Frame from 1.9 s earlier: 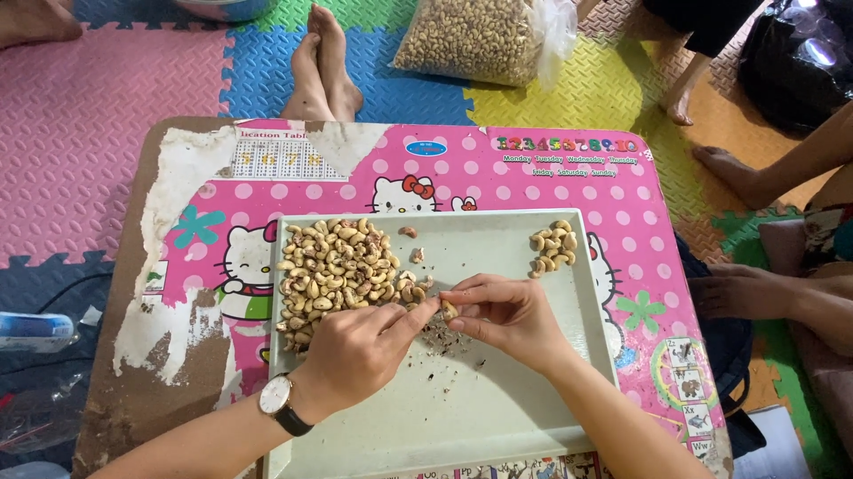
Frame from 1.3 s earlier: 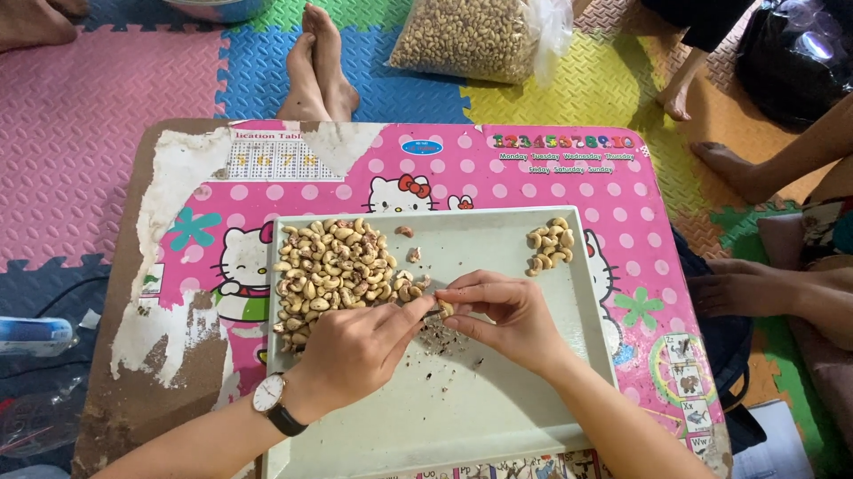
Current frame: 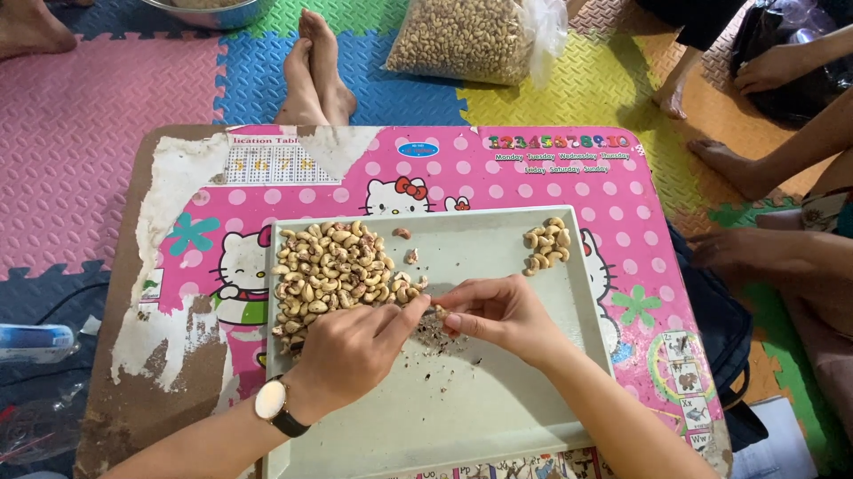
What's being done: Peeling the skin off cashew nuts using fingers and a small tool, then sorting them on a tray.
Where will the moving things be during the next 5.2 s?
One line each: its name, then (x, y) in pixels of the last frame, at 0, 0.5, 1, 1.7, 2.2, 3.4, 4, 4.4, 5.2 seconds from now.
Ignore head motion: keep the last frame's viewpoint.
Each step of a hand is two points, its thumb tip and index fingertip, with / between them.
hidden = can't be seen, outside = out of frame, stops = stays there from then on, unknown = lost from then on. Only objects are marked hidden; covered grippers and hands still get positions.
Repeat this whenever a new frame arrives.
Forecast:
left hand: (399, 320)/(421, 291) (409, 322)/(413, 302) (406, 320)/(407, 297) (411, 326)/(409, 306) (403, 326)/(410, 307) (409, 323)/(415, 298) (412, 328)/(433, 290) (414, 333)/(434, 294) (403, 332)/(438, 299)

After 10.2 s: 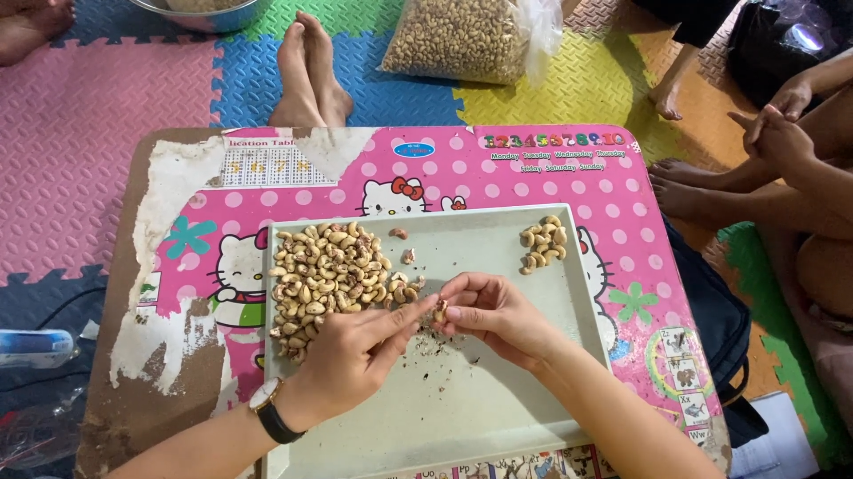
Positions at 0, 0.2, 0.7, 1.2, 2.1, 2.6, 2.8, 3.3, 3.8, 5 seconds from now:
cashew nut: (440, 314) (440, 310) (438, 307) (452, 323) stops
small black-handled peeling knife: (422, 321) (419, 317) (424, 321) (417, 344) (428, 342) hidden hidden hidden hidden hidden
left hand: (408, 332)/(435, 296) (408, 332)/(423, 295) (409, 331)/(431, 294) (407, 361)/(424, 305) (418, 353)/(431, 313) (421, 360)/(439, 315) stops
right hand: (450, 314)/(442, 299) (453, 316)/(442, 295) (448, 322)/(446, 298) (461, 334)/(454, 306) (454, 345)/(448, 316) (456, 346)/(451, 320) stops

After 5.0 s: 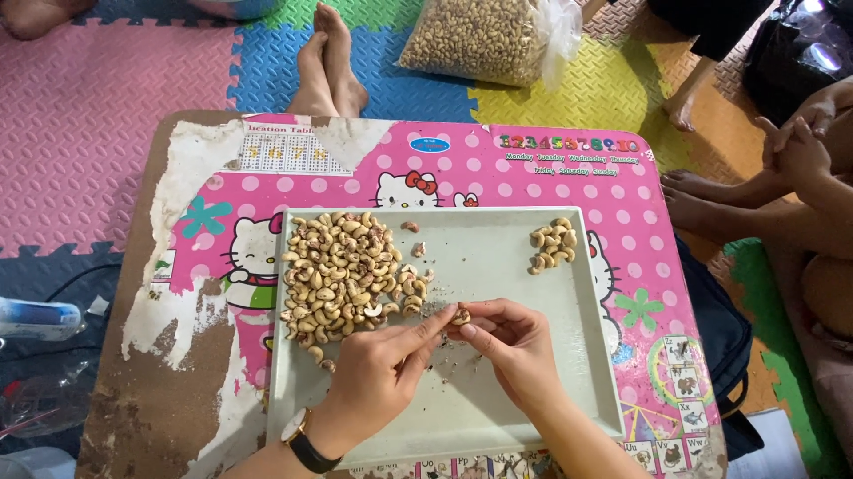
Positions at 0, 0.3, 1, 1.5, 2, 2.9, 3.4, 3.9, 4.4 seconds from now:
small black-handled peeling knife: hidden hidden (441, 331) (446, 334) hidden hidden (420, 340) (439, 336) hidden
left hand: (426, 346)/(455, 303) (426, 346)/(458, 304) (428, 345)/(454, 304) (430, 347)/(460, 305) (420, 342)/(457, 308) (424, 342)/(452, 302) (434, 342)/(430, 315) (438, 342)/(452, 302) (425, 344)/(455, 306)

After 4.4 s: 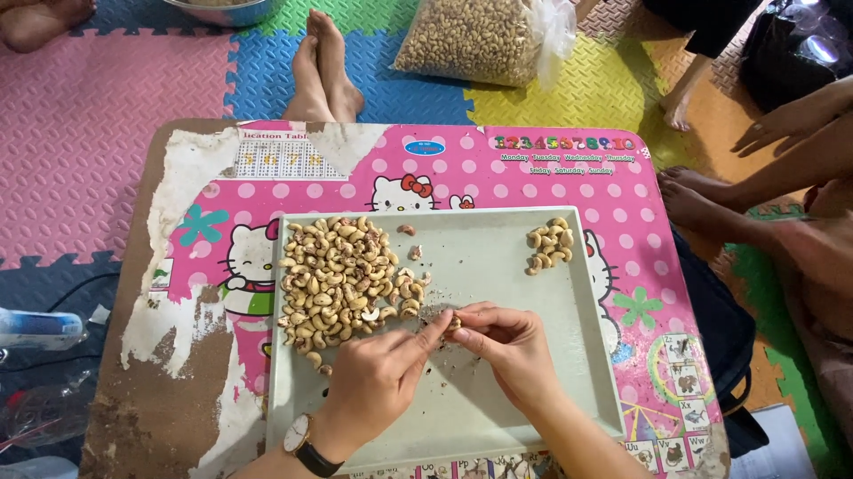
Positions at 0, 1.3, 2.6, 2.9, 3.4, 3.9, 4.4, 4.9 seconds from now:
left hand: (420, 347)/(449, 308) (417, 345)/(450, 308) (430, 348)/(437, 335) (427, 342)/(433, 337) (426, 344)/(444, 308) stops

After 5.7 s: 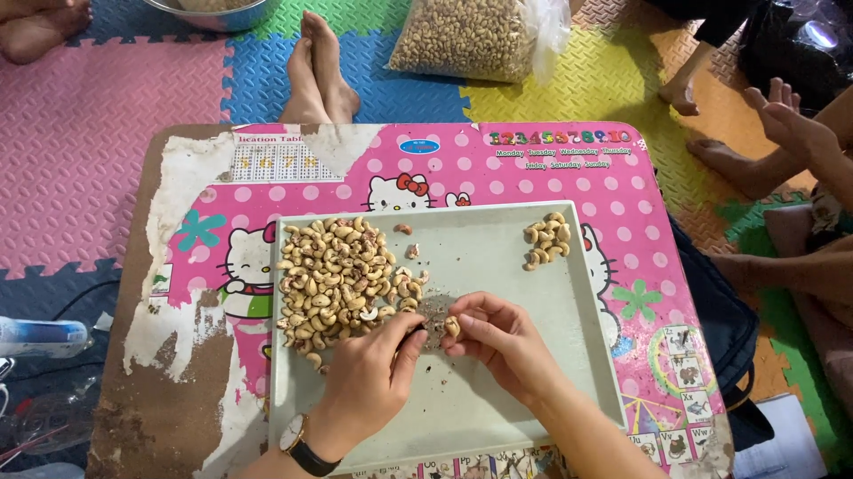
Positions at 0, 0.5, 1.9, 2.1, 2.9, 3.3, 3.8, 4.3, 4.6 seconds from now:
small black-handled peeling knife: (417, 330) (438, 333) hidden hidden hidden (429, 332) (412, 338) (437, 331) (440, 333)
left hand: (417, 337)/(420, 321) (426, 345)/(447, 305) (417, 347)/(448, 308) (416, 347)/(449, 310) (419, 345)/(451, 307) (424, 341)/(444, 304) (424, 342)/(428, 322) (428, 340)/(443, 306) (418, 344)/(445, 307)
right hand: (464, 319)/(453, 310) (466, 320)/(455, 309) (466, 324)/(457, 315) (465, 324)/(457, 315) (465, 327)/(458, 315) (466, 329)/(457, 312) (464, 332)/(458, 315) (458, 337)/(466, 300) (458, 338)/(469, 299)

